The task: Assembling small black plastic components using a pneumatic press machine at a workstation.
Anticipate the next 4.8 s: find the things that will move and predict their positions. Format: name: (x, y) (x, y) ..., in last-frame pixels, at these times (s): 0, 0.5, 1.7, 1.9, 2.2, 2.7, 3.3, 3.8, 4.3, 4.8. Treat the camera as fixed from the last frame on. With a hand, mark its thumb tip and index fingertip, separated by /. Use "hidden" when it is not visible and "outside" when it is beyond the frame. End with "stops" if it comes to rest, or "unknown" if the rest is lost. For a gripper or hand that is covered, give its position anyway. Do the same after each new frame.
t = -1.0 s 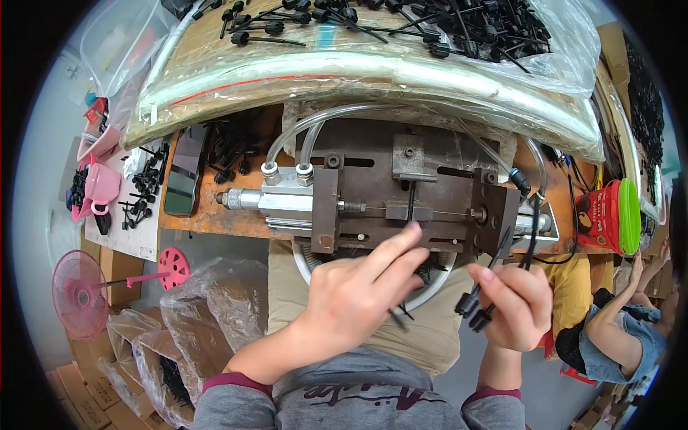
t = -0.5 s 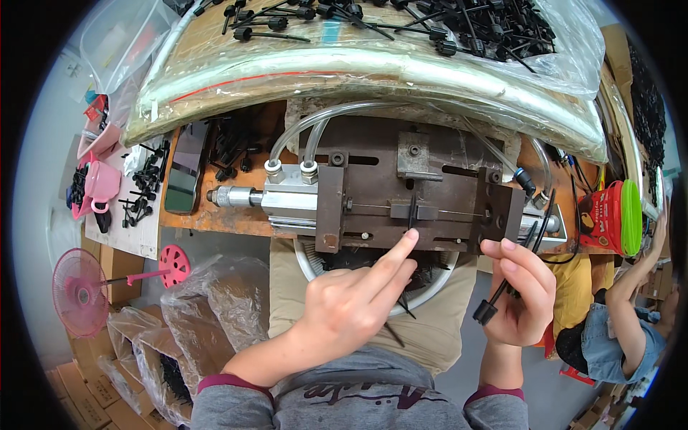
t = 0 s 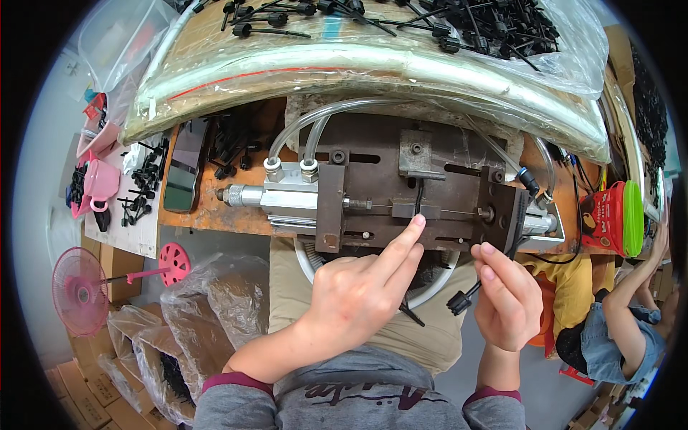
black plastic stem with cap: (410, 313) (338, 312) (181, 167) (183, 157) hidden hidden hidden hidden hidden hidden
black plastic stem with cap: (418, 206) (418, 271) hidden hidden hidden hidden hidden hidden hidden hidden
black plastic stem with cap: (473, 288) (450, 280) (475, 291) (475, 290) (477, 292) (451, 250) (420, 206) (418, 203) hidden hidden
black plastic stem with cap: (517, 239) (508, 250) (525, 242) (525, 240) (524, 245) (527, 246) (532, 246) (481, 254) (420, 207) (417, 200)
left hand: (400, 268)/(407, 249) (402, 327)/(401, 295) (204, 166)/(249, 124) (204, 165)/(238, 121) (118, 28)/(104, 31) (408, 350)/(430, 305) (410, 272)/(411, 253) (409, 269)/(409, 250) (416, 24)/(415, 13) (415, 29)/(428, 22)
right hand: (475, 263)/(488, 264) (447, 271)/(455, 268) (458, 274)/(479, 279) (458, 274)/(478, 278) (460, 279)/(482, 283) (446, 276)/(448, 273) (472, 278)/(494, 256) (452, 285)/(475, 271) (410, 274)/(421, 260) (405, 266)/(415, 250)

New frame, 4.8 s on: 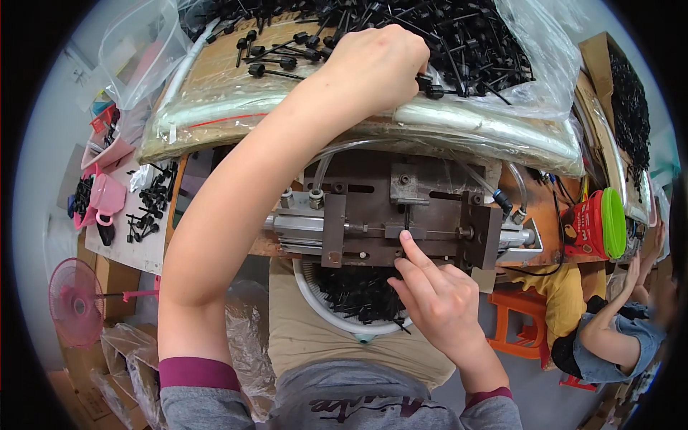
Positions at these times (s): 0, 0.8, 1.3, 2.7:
left hand: (404, 74)/(416, 66) (399, 300)/(404, 281) (401, 282)/(404, 266) (336, 376)/(361, 385)
right hand: (397, 281)/(406, 267) (470, 69)/(445, 42) (479, 101)/(463, 71) (409, 280)/(407, 271)

